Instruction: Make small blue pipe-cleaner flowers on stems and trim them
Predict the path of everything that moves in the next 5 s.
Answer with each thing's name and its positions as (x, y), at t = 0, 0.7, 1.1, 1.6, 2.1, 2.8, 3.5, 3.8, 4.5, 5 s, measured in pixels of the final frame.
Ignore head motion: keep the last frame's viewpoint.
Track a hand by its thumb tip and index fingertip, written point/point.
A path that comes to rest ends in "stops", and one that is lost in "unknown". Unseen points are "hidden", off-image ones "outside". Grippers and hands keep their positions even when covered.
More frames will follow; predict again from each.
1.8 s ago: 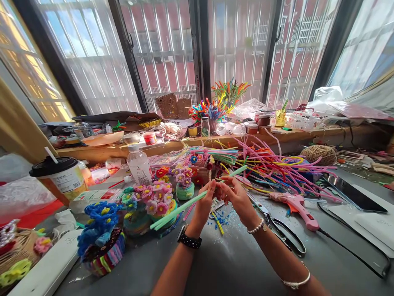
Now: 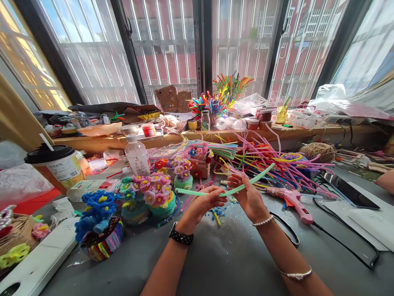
light green pipe cleaner bunch: (227, 193) (240, 185) (216, 214) (225, 179) (231, 180) (221, 189) (212, 190) (212, 189) (212, 190) (209, 192)
left hand: (222, 191)/(224, 192) (214, 183)/(213, 187) (194, 175)/(209, 192) (206, 181)/(208, 180) (214, 183)/(207, 176) (209, 180)/(212, 179) (205, 179)/(208, 178) (207, 179)/(209, 173) (209, 181)/(212, 178) (204, 179)/(208, 180)
right hand: (242, 174)/(234, 176) (253, 171)/(253, 174) (257, 171)/(259, 175) (266, 171)/(265, 178) (238, 179)/(236, 185) (227, 184)/(221, 191) (219, 191)/(217, 207) (218, 193)/(219, 209) (218, 195)/(214, 207) (213, 195)/(221, 210)

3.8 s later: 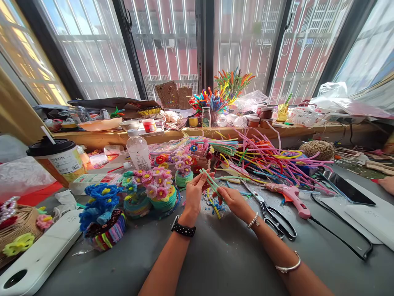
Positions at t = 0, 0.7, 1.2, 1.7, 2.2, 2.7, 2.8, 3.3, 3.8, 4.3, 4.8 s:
light green pipe cleaner bunch: (212, 183) (212, 185) (209, 186) (211, 196) (208, 192) (208, 188) (208, 189) (210, 189) (211, 189) (212, 190) (213, 191)
left hand: (208, 174)/(210, 169) (210, 175)/(213, 173) (205, 174)/(208, 175) (205, 175)/(208, 175) (203, 175)/(206, 174) (202, 173)/(196, 164) (202, 173)/(195, 164) (203, 173)/(195, 164) (203, 173)/(195, 164) (205, 174)/(201, 167) (206, 174)/(203, 172)
right hand: (218, 187)/(219, 203) (218, 190)/(214, 202) (214, 190)/(221, 204) (215, 199)/(210, 212) (214, 205)/(212, 212) (215, 196)/(209, 200) (215, 197)/(209, 200) (217, 198)/(212, 201) (217, 197)/(217, 207) (221, 200)/(214, 202) (220, 204)/(216, 209)

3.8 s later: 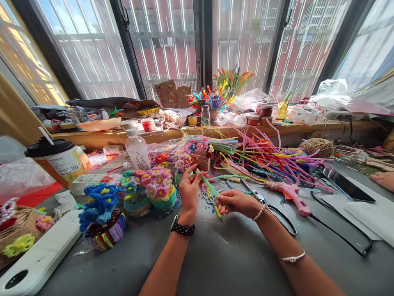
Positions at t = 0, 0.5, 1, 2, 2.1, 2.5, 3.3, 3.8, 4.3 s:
light green pipe cleaner bunch: (211, 187) (212, 188) (212, 190) (211, 186) (214, 189) (219, 193) (220, 189) (230, 184) (231, 204)
left hand: (203, 172)/(195, 164) (204, 173)/(201, 167) (205, 173)/(202, 171) (205, 175)/(201, 164) (209, 178)/(209, 167) (223, 192)/(220, 194) (219, 185)/(215, 186) (227, 189)/(232, 198) (235, 206)/(238, 210)
right hand: (217, 196)/(217, 206) (221, 199)/(214, 200) (220, 203)/(215, 208) (219, 200)/(219, 208) (218, 199)/(219, 206) (218, 198)/(219, 206) (222, 186)/(223, 193) (240, 171)/(237, 174) (239, 171)/(237, 176)

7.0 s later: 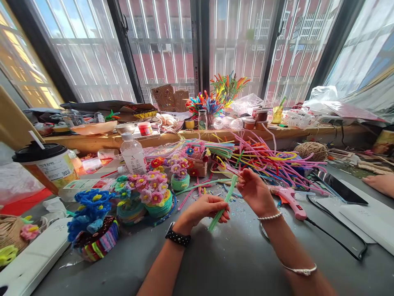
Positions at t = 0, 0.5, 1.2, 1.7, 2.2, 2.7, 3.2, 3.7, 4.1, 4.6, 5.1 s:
light green pipe cleaner bunch: (224, 203) (215, 189) (206, 179) (206, 180) (205, 179) (204, 179) (201, 182) (212, 178) (217, 181) (217, 181) (231, 174)
black-handled scissors: (265, 222) (263, 211) (261, 210) (273, 205) (262, 215) (232, 188) (222, 203) (228, 196) (232, 193) (232, 193) (257, 176)
left hand: (228, 204)/(229, 213) (221, 194)/(223, 189) (211, 187)/(212, 182) (212, 186)/(212, 181) (212, 185)/(213, 181) (205, 179)/(210, 180) (204, 180)/(206, 179) (213, 184)/(216, 187) (217, 186)/(221, 189) stops
right hand: (248, 172)/(246, 173) (274, 231)/(266, 217) (272, 213)/(271, 215) (289, 214)/(285, 216) (280, 220)/(273, 220) (235, 196)/(226, 196) (248, 225)/(228, 236) (250, 213)/(233, 226) (255, 214)/(233, 220) (249, 218)/(232, 217) (281, 186)/(260, 200)

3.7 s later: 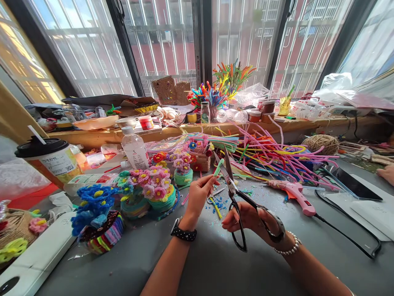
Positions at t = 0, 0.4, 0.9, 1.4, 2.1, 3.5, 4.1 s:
light green pipe cleaner bunch: (216, 173) (221, 175) (221, 176) (236, 168) (230, 173) (226, 171) (204, 168)
black-handled scissors: (234, 192) (238, 189) (239, 189) (266, 170) (248, 179) (260, 178) (264, 206)
left hand: (217, 178)/(220, 182) (221, 181)/(226, 184) (219, 181)/(223, 185) (220, 180)/(224, 182) (225, 184)/(228, 187) (216, 181)/(219, 189) (203, 179)/(198, 183)
right hand: (258, 209)/(239, 222) (263, 211)/(239, 216) (257, 215)/(237, 213) (291, 182)/(267, 195) (271, 196)/(251, 206) (261, 188)/(265, 205) (274, 220)/(280, 222)

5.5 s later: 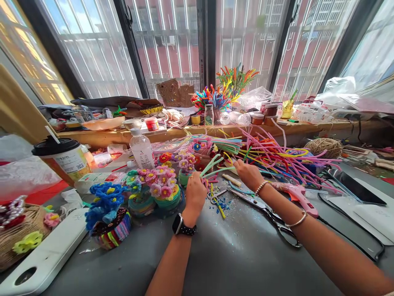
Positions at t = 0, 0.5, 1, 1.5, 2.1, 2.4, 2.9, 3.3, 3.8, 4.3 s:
light green pipe cleaner bunch: (209, 166) (202, 161) (197, 164) (214, 170) (226, 173) (229, 178) (229, 178) (227, 177) (225, 177) (232, 181)
single light green pipe cleaner: (222, 169) (224, 168) (221, 167) (227, 169) (233, 173) (231, 174) (234, 173) (228, 169) (225, 168) (226, 173)
left hand: (199, 179)/(203, 177) (212, 177)/(203, 182) (214, 175)/(203, 184) (226, 182)/(222, 192) (235, 196)/(221, 196) (239, 204)/(225, 201) (241, 210)/(230, 202) (239, 207)/(237, 197) (237, 203)/(235, 193) (239, 208)/(236, 200)
right hand: (238, 168)/(235, 168) (241, 172)/(238, 174) (229, 181)/(228, 183) (233, 178)/(232, 177) (236, 176)/(235, 176) (235, 177)/(233, 177) (237, 175)/(236, 176) (233, 179)/(229, 181) (229, 183)/(228, 188) (227, 190)/(226, 197)

